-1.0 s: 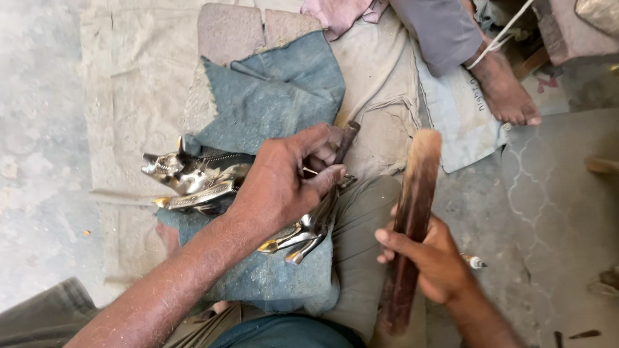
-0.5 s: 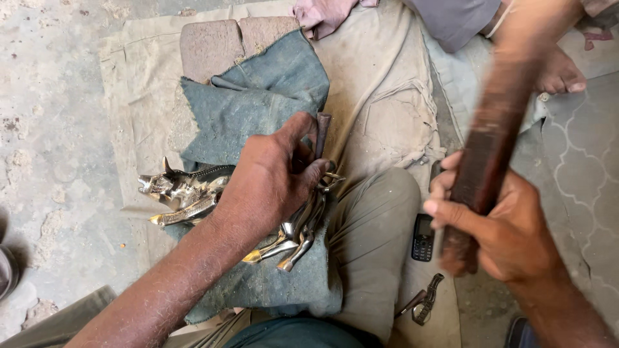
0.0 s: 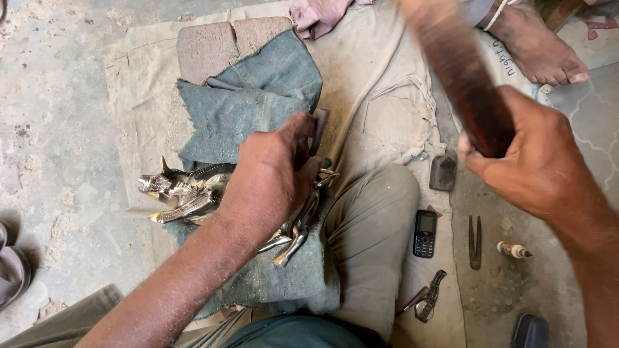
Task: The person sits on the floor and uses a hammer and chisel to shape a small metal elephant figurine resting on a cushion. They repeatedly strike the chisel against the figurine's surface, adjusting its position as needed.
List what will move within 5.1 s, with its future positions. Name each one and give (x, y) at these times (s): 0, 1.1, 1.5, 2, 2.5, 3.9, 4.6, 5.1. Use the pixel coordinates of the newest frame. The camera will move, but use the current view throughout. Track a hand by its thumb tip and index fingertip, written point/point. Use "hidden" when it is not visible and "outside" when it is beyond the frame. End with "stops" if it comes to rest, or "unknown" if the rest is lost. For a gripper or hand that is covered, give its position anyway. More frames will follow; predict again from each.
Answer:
flat wooden mallet stick: (459, 68) (426, 113) (410, 141) (422, 122) (487, 115) (433, 134) (422, 155) (472, 117)
small metal chisel: (316, 135) (333, 151) (335, 155) (333, 158) (331, 162) (323, 172) stops
left hand: (319, 162)/(309, 133) (327, 175)/(327, 135) (327, 177)/(330, 137) (324, 181)/(329, 134) (322, 185)/(327, 143) (316, 194)/(321, 157) (319, 195)/(324, 162) (318, 200)/(319, 165)
right hand: (465, 152)/(470, 134) (461, 178)/(461, 159) (445, 183)/(439, 162) (447, 191)/(445, 169) (440, 191)/(439, 167) (430, 196)/(432, 168) (456, 205)/(454, 178) (433, 203)/(433, 176)

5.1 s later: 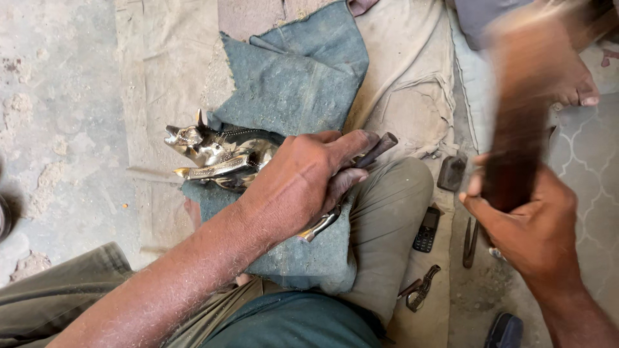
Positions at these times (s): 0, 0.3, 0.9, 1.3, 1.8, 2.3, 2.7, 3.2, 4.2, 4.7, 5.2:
flat wooden mallet stick: (522, 116) (490, 126) (524, 111) (478, 125) (535, 109) (456, 145) (542, 144) (447, 48) (511, 36) (550, 35) (479, 154)
small metal chisel: (372, 155) (371, 157) (368, 158) (365, 159) (359, 162) (355, 159) (313, 142) (306, 148) (314, 150) (319, 159) (321, 167)
left hand: (364, 177)/(371, 142) (359, 181)/(368, 142) (363, 182)/(368, 144) (358, 185)/(364, 147) (354, 187)/(354, 153) (349, 174)/(351, 133) (318, 167)/(306, 145) (319, 173)/(304, 131) (324, 177)/(317, 133) (324, 180)/(320, 142) (327, 187)/(321, 147)
right hand: (465, 196)/(470, 170) (471, 198)/(475, 173) (465, 199)/(471, 171) (471, 199)/(473, 178) (480, 194)/(479, 167) (492, 193)/(496, 156) (485, 184)/(506, 140) (498, 134)/(491, 91) (512, 136)/(512, 102) (559, 147)/(560, 127) (564, 193)/(549, 135)

